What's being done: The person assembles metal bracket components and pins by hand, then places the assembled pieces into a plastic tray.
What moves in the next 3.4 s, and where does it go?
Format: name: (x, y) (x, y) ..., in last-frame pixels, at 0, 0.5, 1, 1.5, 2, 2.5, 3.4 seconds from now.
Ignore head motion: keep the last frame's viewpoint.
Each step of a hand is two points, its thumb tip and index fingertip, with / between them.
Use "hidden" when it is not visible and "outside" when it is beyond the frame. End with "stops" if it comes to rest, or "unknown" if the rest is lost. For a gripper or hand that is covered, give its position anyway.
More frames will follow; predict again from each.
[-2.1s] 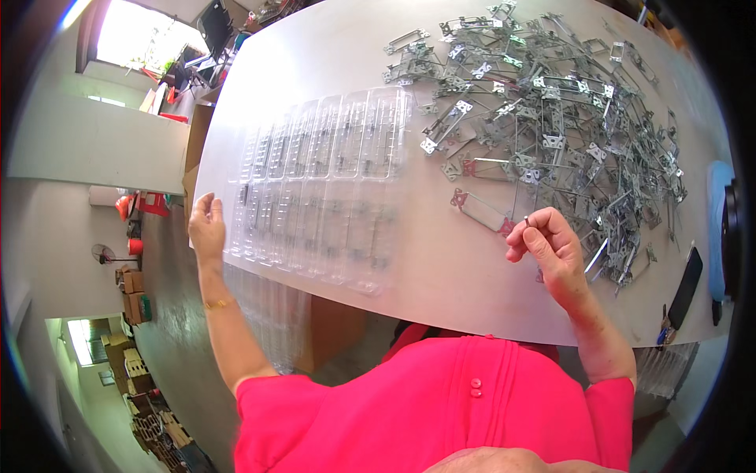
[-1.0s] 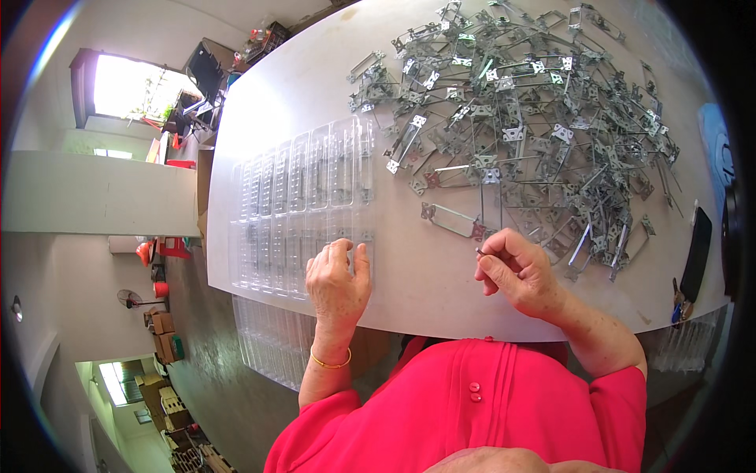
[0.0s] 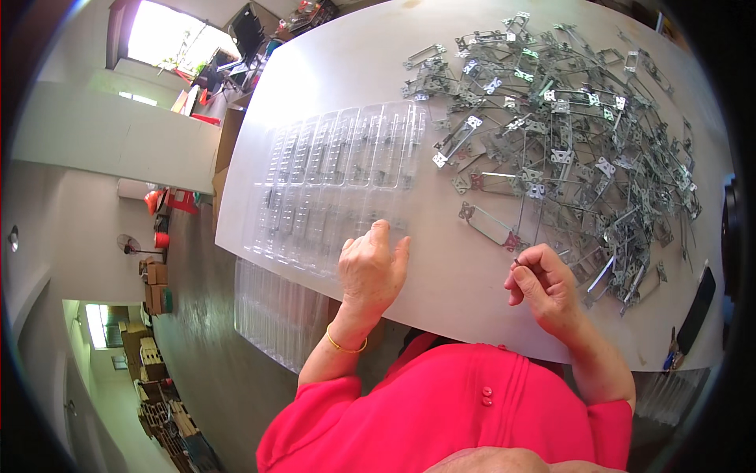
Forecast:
left hand: (403, 241)/(390, 231) (407, 244)/(394, 227) (399, 239)/(386, 229) (389, 238)/(380, 229) (391, 235)/(388, 237) (383, 240)/(376, 241) (398, 238)/(380, 230)

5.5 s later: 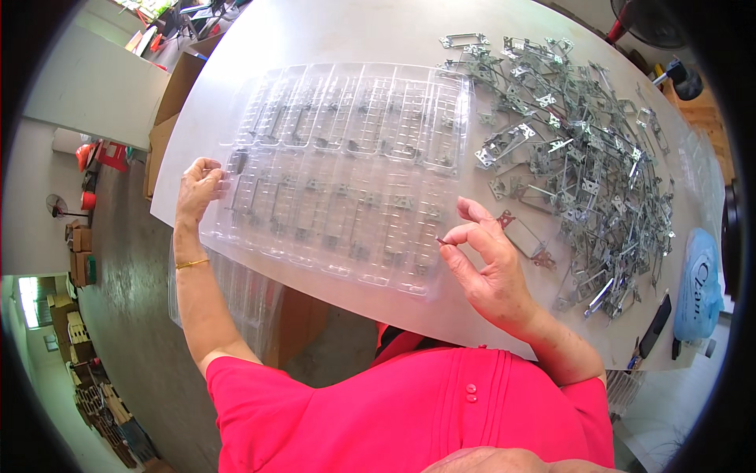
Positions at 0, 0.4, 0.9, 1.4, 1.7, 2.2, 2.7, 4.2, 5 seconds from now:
clear plastic tray: (341, 166) (341, 165) (342, 163) (342, 163) (338, 165) (340, 165) (340, 164) (367, 156) (367, 156)
metal bracket: (524, 240) (524, 240) (524, 240) (524, 240) (524, 240) (524, 240) (524, 240) (525, 243) (568, 269)
metal pin: (442, 241) (443, 241) (446, 240) (445, 242) (443, 244) (445, 243) (448, 242) (595, 253) (612, 232)
right hand: (449, 253)/(452, 244) (450, 253)/(452, 245) (452, 253)/(456, 244) (452, 255)/(455, 247) (449, 257)/(451, 249) (454, 254)/(456, 247) (457, 256)/(460, 249) (593, 266)/(594, 259) (613, 246)/(611, 234)

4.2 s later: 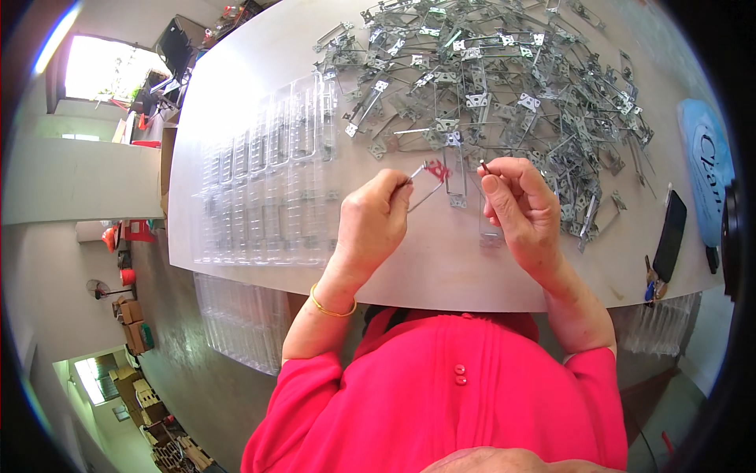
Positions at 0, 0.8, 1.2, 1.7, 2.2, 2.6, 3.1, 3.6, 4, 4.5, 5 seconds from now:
metal bracket: (416, 190) (464, 199) (464, 182) (468, 188) (472, 188) (455, 177) (463, 182) (474, 199) (480, 222) (460, 205) (462, 193)
metal pin: (486, 168) (506, 135) (504, 154) (502, 163) (496, 170) (502, 166) (501, 163) (497, 172) (506, 197) hidden hidden
left hand: (411, 191)/(410, 188) (455, 167)/(463, 193) (448, 168)/(464, 189) (461, 184)/(474, 168) (474, 204)/(477, 164) (447, 174)/(463, 153) (444, 174)/(472, 164) (472, 220)/(480, 182) (478, 242)/(490, 208) (443, 181)/(476, 181) (452, 194)/(476, 165)
right hand: (489, 184)/(487, 175) (514, 150)/(507, 138) (519, 162)/(515, 150) (512, 172)/(510, 160) (503, 178)/(507, 176) (508, 176)/(511, 167) (512, 170)/(511, 170) (509, 167)/(499, 177) (513, 176)/(514, 180) (487, 212)/(491, 203) (480, 218)/(482, 213)

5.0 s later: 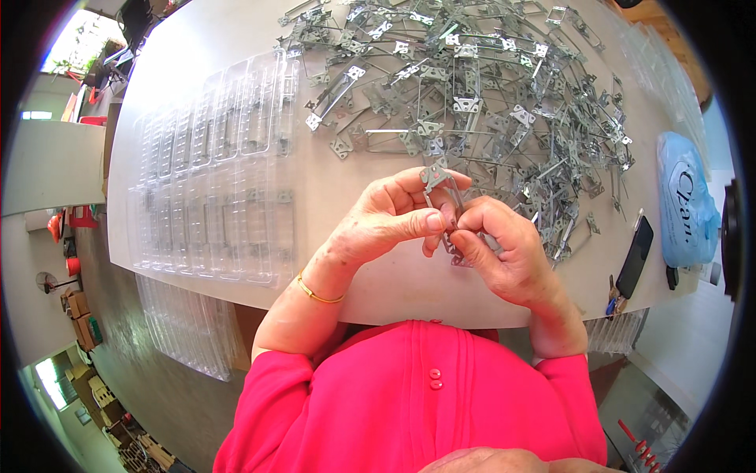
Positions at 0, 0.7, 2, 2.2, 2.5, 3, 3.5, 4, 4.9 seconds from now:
metal bracket: (445, 210) (435, 188) (446, 195) (445, 195) (440, 193) (442, 194) (432, 178) (430, 196) (436, 212)
metal pin: hidden (507, 198) (496, 208) (492, 206) (495, 197) (501, 184) hidden hidden (509, 196)
left hand: (439, 214)/(462, 178) (423, 201)/(437, 151) (437, 210)/(446, 162) (441, 217)/(448, 165) (437, 218)/(441, 161) (436, 217)/(440, 161) (421, 196)/(425, 147) (411, 202)/(426, 154) (417, 184)/(459, 175)
right hand: (463, 239)/(465, 234) (504, 205)/(515, 190) (513, 198)/(496, 203) (508, 196)/(494, 202) (498, 199)/(493, 191) (498, 199)/(487, 163) (485, 205)/(478, 163) (467, 242)/(467, 198) (512, 206)/(520, 189)

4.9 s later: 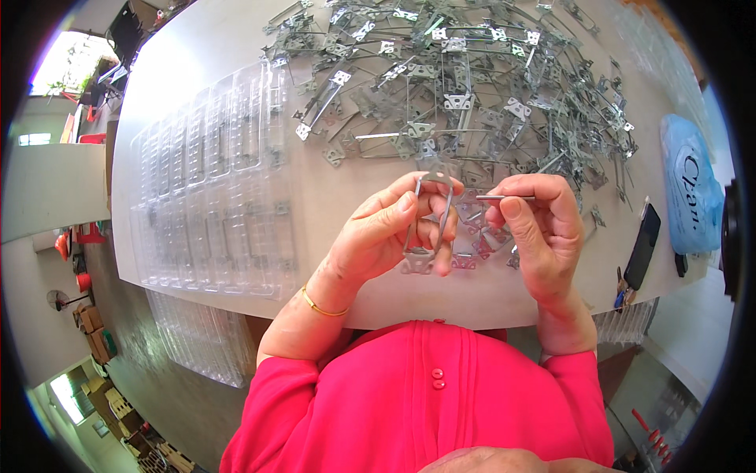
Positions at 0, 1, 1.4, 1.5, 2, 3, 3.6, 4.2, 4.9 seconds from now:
metal bracket: (429, 218) (442, 229) (446, 222) (442, 215) (439, 217) (438, 224) (447, 222) (451, 232) (442, 218)
metal pin: (503, 197) (492, 210) (487, 206) (485, 199) (473, 199) (497, 194) (481, 204) (468, 212) (495, 196)
left hand: (407, 192)/(452, 178) (431, 212)/(463, 191) (447, 227)/(464, 195) (451, 231)/(463, 192) (448, 232)/(445, 175) (422, 197)/(450, 202) (453, 238)/(451, 226) (458, 253)/(454, 226) (431, 202)/(457, 185)
right hand: (507, 208)/(514, 190) (490, 217)/(505, 208) (489, 212)/(501, 205) (483, 212)/(491, 204) (478, 210)/(472, 193) (507, 203)/(523, 193) (495, 196)/(483, 189) (484, 208)/(479, 208) (513, 210)/(530, 197)

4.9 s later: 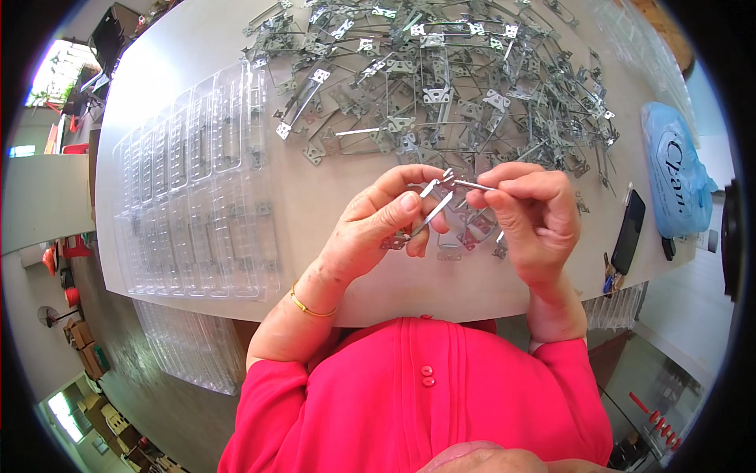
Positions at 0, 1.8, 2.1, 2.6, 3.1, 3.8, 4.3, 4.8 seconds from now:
metal bracket: (425, 210) (431, 215) (447, 195) (448, 198) (357, 235) (202, 239) (127, 255) (137, 250)
metal pin: (477, 186) (476, 202) (486, 184) (488, 198) (460, 201) (438, 251) (407, 260) hidden
left hand: (414, 194)/(439, 177) (417, 195)/(439, 198) (409, 185)/(432, 185) (422, 194)/(424, 181) (336, 249)/(333, 241) (199, 274)/(198, 270) (125, 267)/(126, 268) (134, 264)/(134, 264)
right hand: (496, 199)/(512, 184) (465, 210)/(470, 205) (477, 198)/(492, 195) (487, 208)/(495, 208) (463, 206)/(469, 207) (436, 253)/(443, 255) (416, 264)/(416, 262) unknown

